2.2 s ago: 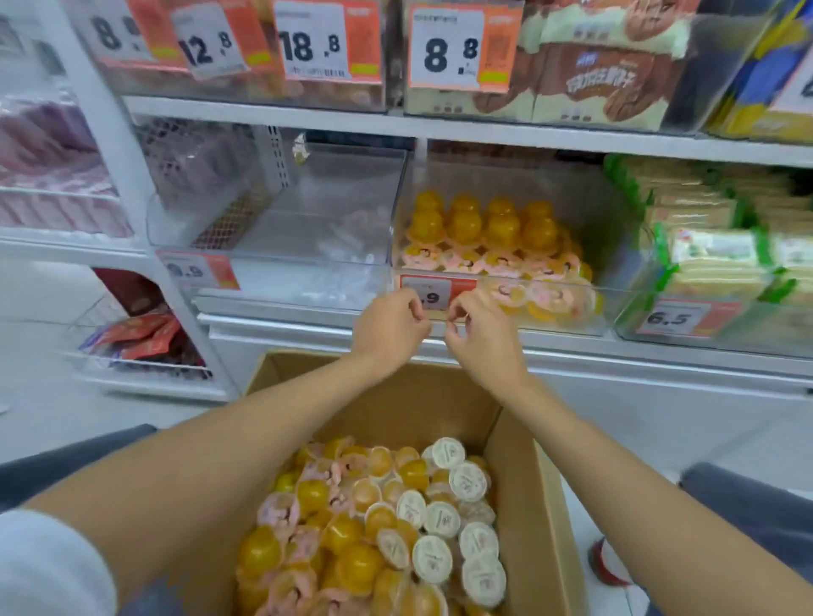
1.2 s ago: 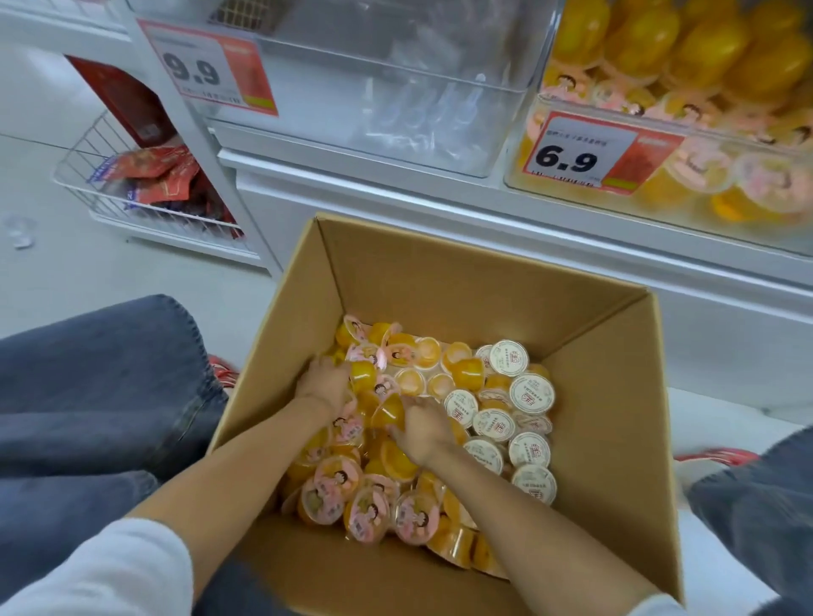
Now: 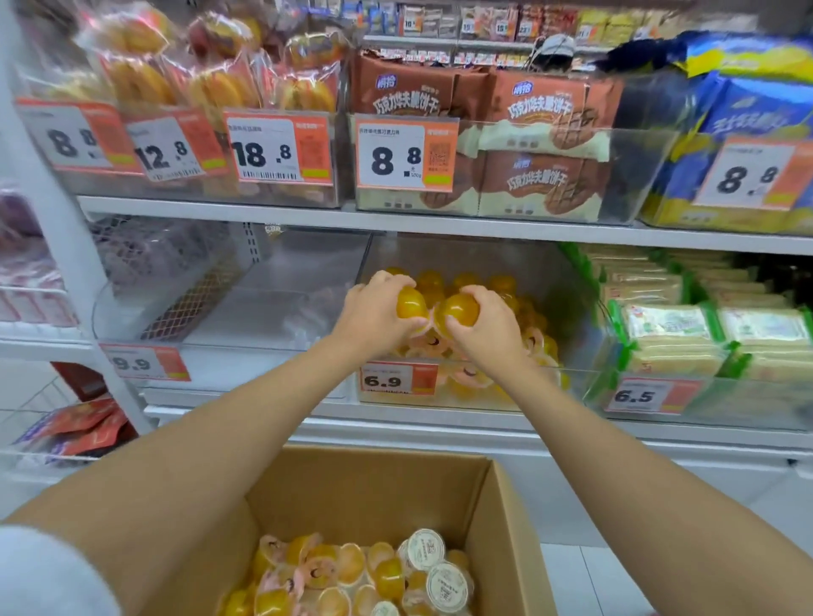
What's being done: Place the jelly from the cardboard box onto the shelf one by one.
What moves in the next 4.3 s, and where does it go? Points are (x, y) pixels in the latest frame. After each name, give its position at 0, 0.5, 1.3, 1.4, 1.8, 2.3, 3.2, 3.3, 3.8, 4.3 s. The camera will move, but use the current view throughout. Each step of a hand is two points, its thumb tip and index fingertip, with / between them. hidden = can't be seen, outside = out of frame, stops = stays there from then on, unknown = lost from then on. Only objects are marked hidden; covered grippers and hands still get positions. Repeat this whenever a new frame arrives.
orange jelly cup with pink lid: (409, 305) (395, 330) (385, 327) stops
orange jelly cup with pink lid: (457, 311) (429, 327) stops
orange jelly cup with pink lid: (267, 613) (267, 613) (267, 613) (267, 613) (271, 612) (277, 612) (312, 572) (334, 537) (473, 311) (471, 329)
orange jelly cup with pink lid: hidden hidden hidden hidden outside outside (370, 573) (381, 543) (519, 313) (507, 335)
left hand: (428, 320)/(415, 284) (397, 327)/(394, 312) (239, 598)/(246, 611) (262, 603)/(258, 609) outside/(265, 595) outside/(271, 575) (325, 578)/(306, 557) (350, 540)/(332, 512) (497, 319)/(466, 291) (480, 339)/(468, 310)
right hand: (446, 318)/(460, 292) (442, 332)/(444, 316) (357, 577)/(346, 580) (351, 599)/(343, 600) outside/(306, 607) (328, 612)/outside (354, 593)/(370, 554) (365, 560)/(380, 514) (510, 329)/(526, 289) (520, 329)/(525, 327)

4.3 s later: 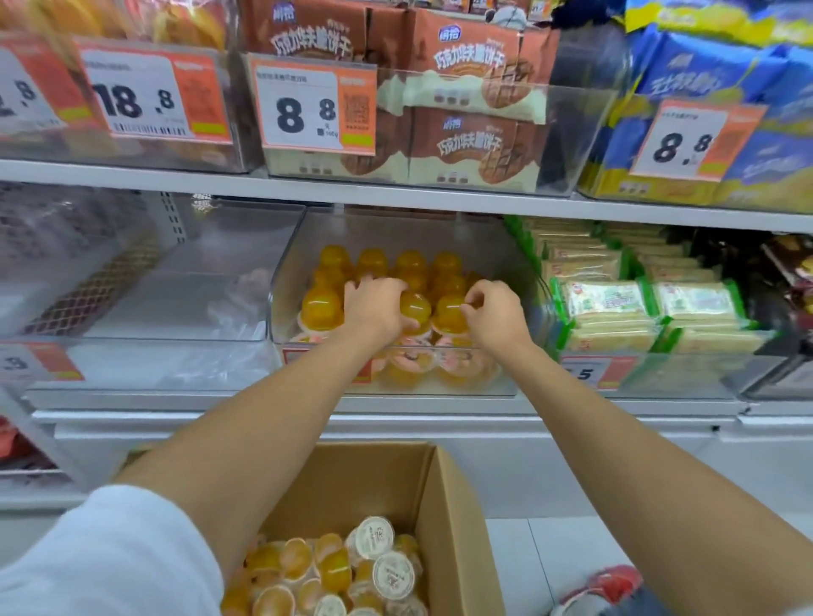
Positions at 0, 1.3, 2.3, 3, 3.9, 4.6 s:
orange jelly cup with pink lid: hidden outside (287, 363) (319, 331) stops
orange jelly cup with pink lid: hidden (222, 612) (365, 366) (363, 333) stops
orange jelly cup with pink lid: hidden hidden hidden hidden outside (261, 588)
orange jelly cup with pink lid: outside outside outside hidden outside (304, 575)
left hand: (421, 320)/(409, 290) outside (307, 375)/(277, 336) (319, 327)/(324, 320) outside (252, 592)/(247, 574)
right hand: (463, 309)/(467, 307) outside (347, 382)/(370, 337) (379, 331)/(376, 322) outside (283, 609)/(308, 551)

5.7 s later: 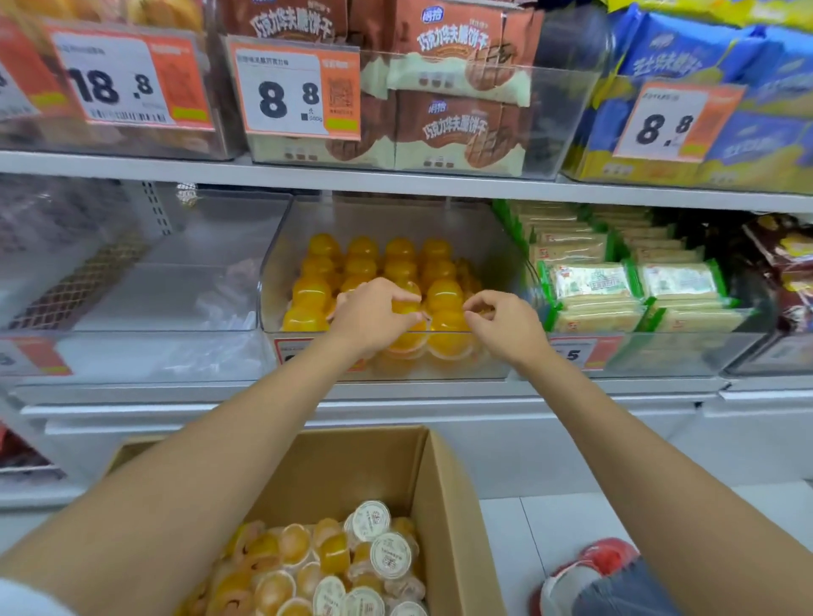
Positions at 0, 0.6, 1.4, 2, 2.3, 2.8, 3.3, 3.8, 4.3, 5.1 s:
orange jelly cup with pink lid: hidden hidden hidden hidden (223, 554) (306, 448) (384, 272) (397, 258) (401, 254) (467, 261)
orange jelly cup with pink lid: (334, 552) (334, 552) (325, 555) (328, 556) (313, 533) (353, 433) (448, 264) (465, 242) (463, 235) (463, 235)
left hand: (425, 307)/(421, 290) (388, 341)/(385, 339) (206, 577)/(195, 588) (172, 615)/(181, 588) (234, 551)/(211, 553) (304, 404)/(331, 431) (395, 258)/(365, 267) (391, 241)/(379, 260) (396, 236)/(399, 244) (381, 257)/(387, 258)
right hand: (469, 313)/(464, 313) (448, 335)/(445, 331) (337, 557)/(318, 532) (336, 567)/(319, 539) (305, 527)/(319, 510) (338, 441)/(348, 423) (445, 271)/(462, 248) (467, 237)/(466, 241) (410, 259)/(405, 240) (479, 271)/(472, 250)

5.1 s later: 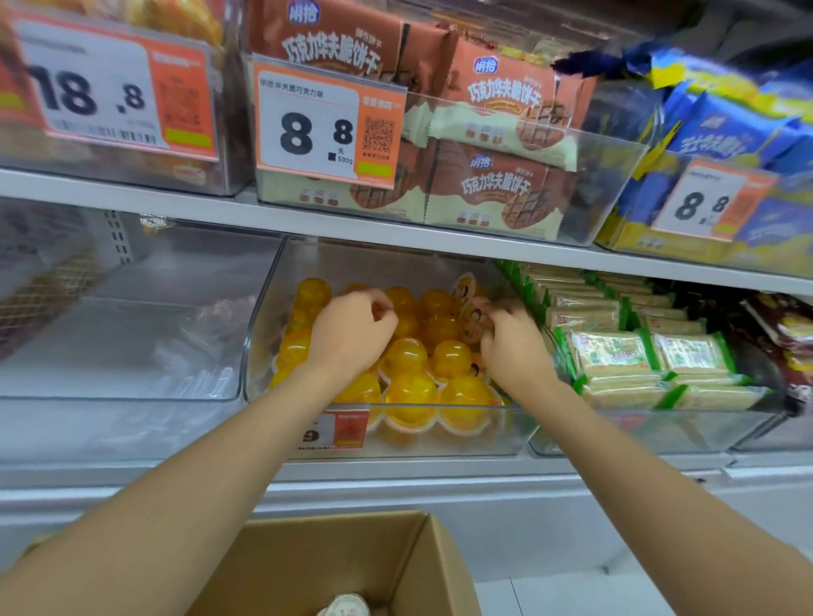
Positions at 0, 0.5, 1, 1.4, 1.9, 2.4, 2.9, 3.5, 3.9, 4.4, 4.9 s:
orange jelly cup with pink lid: hidden hidden hidden outside outside (319, 484) (423, 345) (488, 330) (519, 367) stops
orange jelly cup with pink lid: hidden hidden hidden outside outside (380, 491) (490, 353) stops
left hand: (388, 312)/(394, 313) (266, 558)/(258, 579) outside outside outside (341, 483)/(320, 455) (427, 335)/(405, 316) (477, 319)/(471, 316) (407, 357)/(406, 352) (426, 344)/(433, 336) (497, 325)/(495, 322)
right hand: (491, 332)/(483, 308) (331, 558)/(319, 552) outside outside outside (383, 477)/(378, 455) (502, 347)/(502, 346) (488, 338)/(484, 311) (517, 371)/(517, 340) (516, 361)/(530, 349) (515, 364)/(532, 364)

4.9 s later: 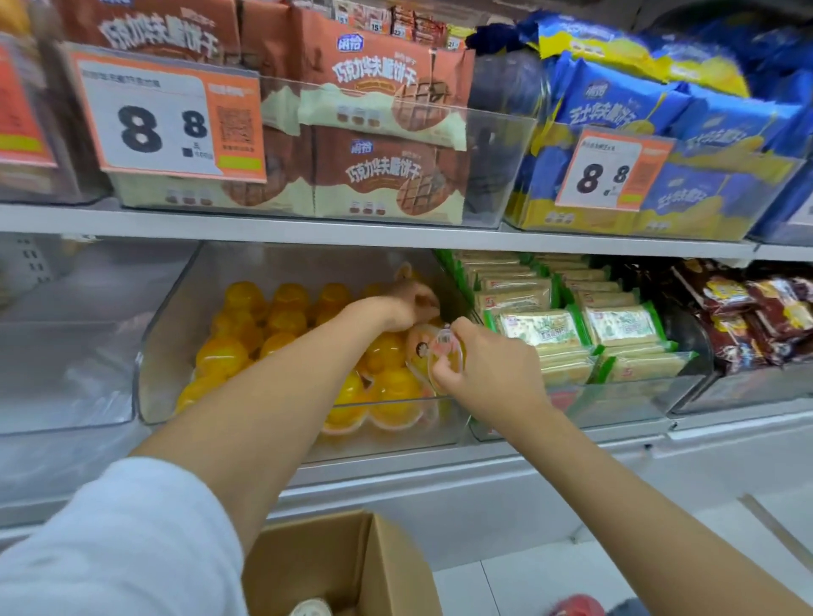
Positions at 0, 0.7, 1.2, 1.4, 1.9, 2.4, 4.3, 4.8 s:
left hand: (433, 314)/(434, 311) (437, 323)/(439, 315) (412, 316)/(417, 286) (410, 332)/(414, 288) (428, 298)/(439, 287) (421, 331)/(424, 324) outside outside
right hand: (441, 354)/(459, 352) (444, 349)/(455, 351) (444, 352)/(459, 350) (442, 352)/(459, 350) (444, 346)/(460, 352) (440, 349)/(458, 356) outside outside

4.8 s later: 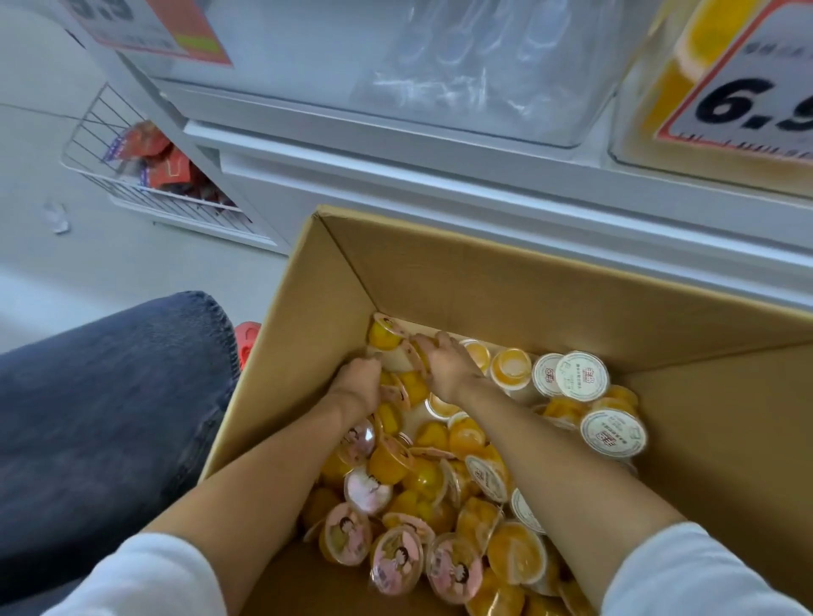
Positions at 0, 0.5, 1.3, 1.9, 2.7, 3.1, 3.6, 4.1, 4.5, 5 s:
orange jelly cup with pink lid: (389, 387) (489, 304) outside outside outside outside outside outside hidden hidden
orange jelly cup with pink lid: (417, 354) (589, 320) outside outside outside outside outside outside hidden hidden
orange jelly cup with pink lid: (385, 333) (385, 333) (385, 333) (385, 333) (385, 333) (385, 333) (385, 333) (385, 333) (391, 332) (400, 343)
orange jelly cup with pink lid: hidden (414, 393) (414, 393) (414, 393) (414, 393) (414, 393) (414, 393) (414, 393) (408, 371) (450, 354)
left hand: (397, 391)/(383, 370) (492, 278)/(496, 269) outside outside outside outside outside (385, 349)/(386, 365) (398, 345)/(375, 307) (415, 360)/(392, 333)
right hand: (430, 373)/(413, 331) (547, 343)/(610, 279) outside outside outside outside outside (511, 374)/(501, 350) (413, 394)/(412, 357) (441, 370)/(445, 338)

